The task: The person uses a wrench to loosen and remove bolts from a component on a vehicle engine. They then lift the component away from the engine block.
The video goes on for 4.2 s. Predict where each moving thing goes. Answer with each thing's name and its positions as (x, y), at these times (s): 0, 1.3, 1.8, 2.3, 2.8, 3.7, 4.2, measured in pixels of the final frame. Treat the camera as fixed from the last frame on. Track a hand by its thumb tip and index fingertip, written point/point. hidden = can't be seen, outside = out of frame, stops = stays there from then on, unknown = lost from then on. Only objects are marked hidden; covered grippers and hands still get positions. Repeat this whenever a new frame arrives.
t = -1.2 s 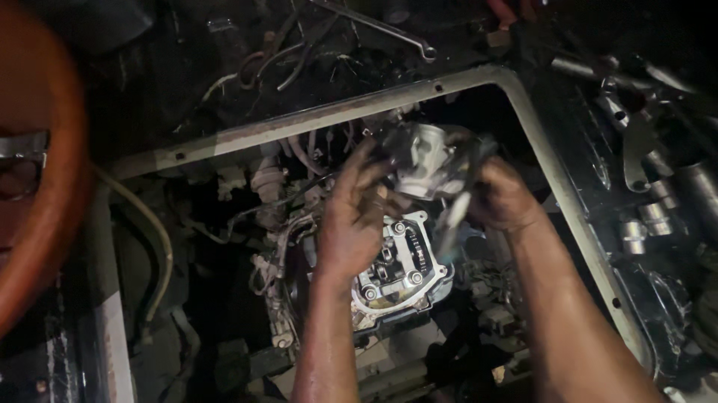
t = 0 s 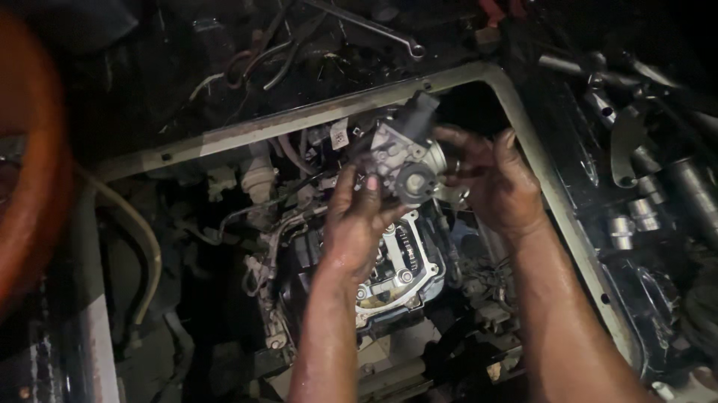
metal throttle body with intake pipe: (404, 154) (391, 152) (382, 148) (386, 148) (390, 148) (392, 149) (396, 150)
left hand: (372, 175)/(373, 149) (361, 229)/(364, 195) (358, 227)/(364, 200) (357, 226)/(365, 201) (355, 168)/(363, 144) (396, 133)/(392, 127) (401, 141)/(390, 108)
right hand: (514, 129)/(439, 134) (401, 150)/(415, 124) (385, 151)/(402, 112) (399, 152)/(408, 123) (398, 150)/(398, 124) (407, 126)/(415, 121) (410, 124)/(405, 125)

